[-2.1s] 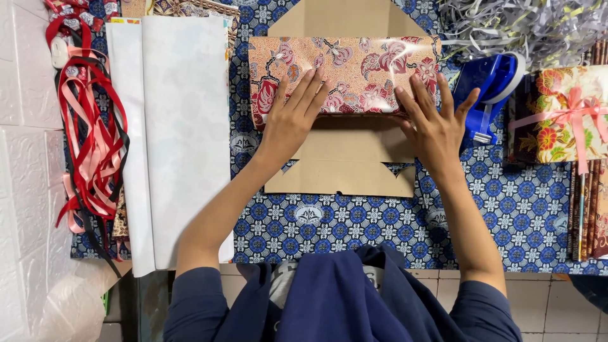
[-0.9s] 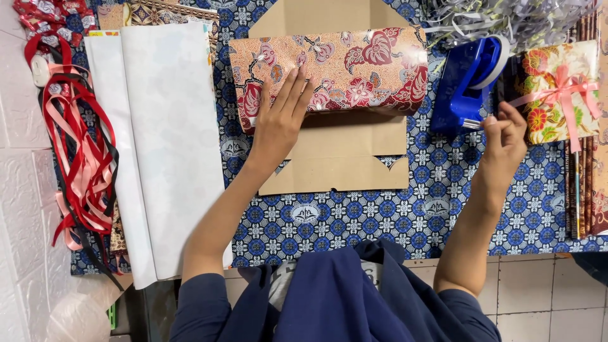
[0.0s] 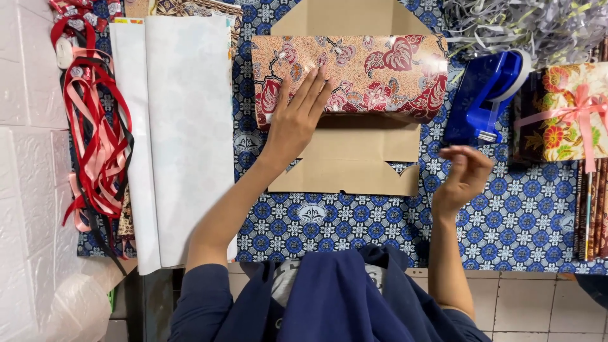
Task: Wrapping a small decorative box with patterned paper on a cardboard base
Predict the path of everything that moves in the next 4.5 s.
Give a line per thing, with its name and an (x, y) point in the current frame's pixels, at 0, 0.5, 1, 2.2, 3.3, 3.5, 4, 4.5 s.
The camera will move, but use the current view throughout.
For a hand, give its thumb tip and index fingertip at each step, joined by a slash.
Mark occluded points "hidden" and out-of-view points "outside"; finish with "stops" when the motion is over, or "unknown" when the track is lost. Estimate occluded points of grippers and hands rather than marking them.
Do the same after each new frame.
box wrapped in peach floral paper: (350, 78) (348, 78) (348, 77) (349, 77) (350, 77) (350, 77) (346, 79) (342, 59)
left hand: (310, 101)/(332, 80) (313, 101)/(332, 80) (314, 102)/(331, 80) (314, 102)/(332, 79) (315, 102)/(332, 80) (314, 102)/(332, 80) (326, 131)/(331, 130) (317, 121)/(300, 137)
right hand: (462, 154)/(459, 150) (351, 138)/(349, 121) (348, 133)/(344, 121) (345, 121)/(346, 120) (355, 125)/(350, 122) (349, 121)/(341, 119) (363, 63)/(353, 49) (366, 33)/(360, 24)

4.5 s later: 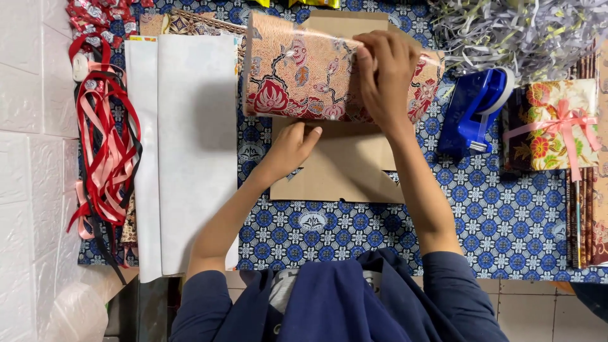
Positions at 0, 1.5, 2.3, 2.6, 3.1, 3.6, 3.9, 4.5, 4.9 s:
left hand: (318, 130)/(302, 145) (334, 52)/(318, 22) (308, 66)/(303, 40) (308, 68)/(305, 42) (312, 70)/(309, 44) (313, 71)/(309, 45) (314, 73)/(311, 46) (317, 67)/(311, 37) (312, 67)/(310, 40)
right hand: (365, 49)/(359, 40) (393, 43)/(398, 16) (410, 71)/(409, 63) (412, 68)/(403, 70) (422, 66)/(400, 69) (433, 73)/(398, 99) (396, 70)/(387, 74) (395, 72)/(385, 61) (396, 71)/(386, 64)

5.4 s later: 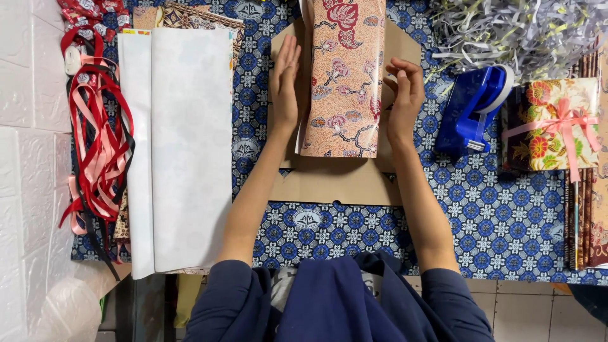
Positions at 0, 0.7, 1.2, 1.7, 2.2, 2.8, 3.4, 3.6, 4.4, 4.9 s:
left hand: (292, 62)/(290, 37) (313, 109)/(307, 98) (315, 110)/(307, 90) (319, 114)/(306, 83) (306, 110)/(306, 86) (319, 111)/(309, 109) (316, 115)/(311, 108) (318, 115)/(309, 110) (318, 116)/(312, 111) (330, 120)/(317, 110)
right hand: (402, 73)/(394, 66) (385, 120)/(382, 109) (382, 121)/(382, 109) (376, 124)/(381, 111) (387, 120)/(372, 132) (376, 123)/(372, 125) (372, 126)/(367, 128) (374, 126)/(367, 131) (369, 128)/(364, 136) (361, 133)/(362, 133)

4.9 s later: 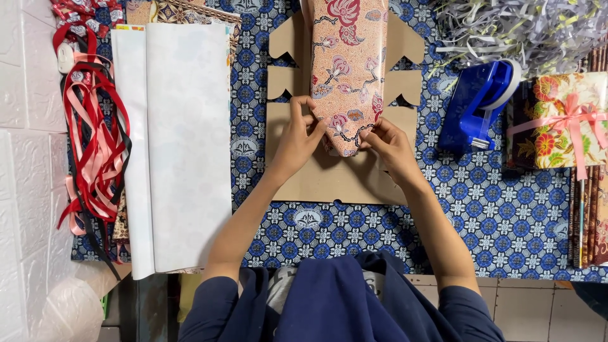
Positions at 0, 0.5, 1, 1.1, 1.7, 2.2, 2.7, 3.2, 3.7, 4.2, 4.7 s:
left hand: (329, 119)/(315, 108) (326, 116)/(316, 106) (324, 117)/(317, 109) (325, 117)/(324, 109) (329, 120)/(334, 112) (329, 127)/(332, 112) (331, 124)/(331, 115) (334, 120)/(349, 109) (323, 119)/(341, 114) (325, 134)/(335, 116) (328, 132)/(339, 118)
right hand: (361, 131)/(362, 131) (359, 131)/(360, 128) (359, 128)/(364, 124) (359, 128)/(367, 125) (360, 126)/(374, 124) (357, 128)/(369, 130) (358, 125)/(377, 123) (349, 125)/(355, 106) (356, 123)/(350, 116) (353, 129)/(351, 121) (352, 130)/(349, 120)

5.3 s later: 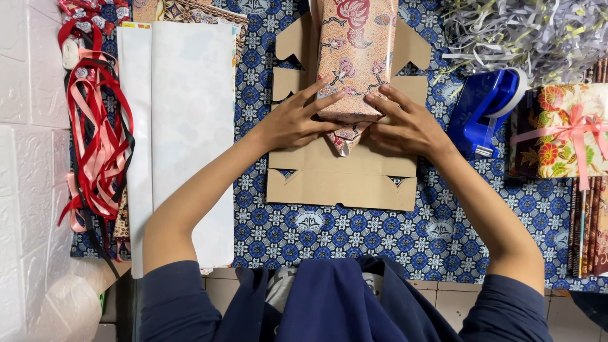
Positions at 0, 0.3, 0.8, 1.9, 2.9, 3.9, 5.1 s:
left hand: (329, 137)/(339, 128) (329, 124)/(335, 123) (328, 115)/(333, 122) (335, 134)/(330, 122) (331, 116)/(327, 117) (322, 110)/(332, 116) (328, 119)/(334, 119)
right hand: (370, 135)/(371, 126) (375, 129)/(372, 127) (371, 126)/(372, 127) (360, 132)/(359, 124) (362, 117)/(364, 123) (357, 118)/(360, 122) (359, 115)/(365, 109)

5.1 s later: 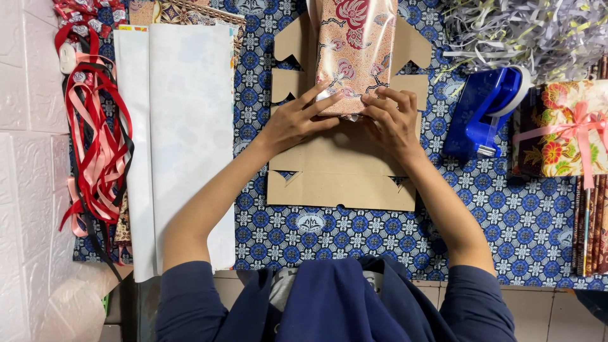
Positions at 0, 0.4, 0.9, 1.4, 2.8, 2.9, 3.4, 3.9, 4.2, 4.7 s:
box wrapped in peach floral paper: (354, 59) (354, 58) (354, 57) (354, 58) (356, 58) (355, 58) (360, 68) stops
left hand: (328, 120)/(334, 119) (325, 116)/(349, 118) (328, 117)/(351, 117) (329, 118)/(351, 116) (324, 120)/(351, 111) (326, 122)/(352, 111) (330, 139)/(355, 132) (321, 135)/(350, 127) (324, 133)/(356, 131) (327, 133)/(357, 133)
right hand: (359, 115)/(365, 109) (364, 113)/(364, 113) (365, 116)/(359, 118) (360, 116)/(358, 113) (361, 115)/(358, 113) (361, 116)/(358, 113) (371, 134)/(365, 132) (382, 135)/(365, 131) stops

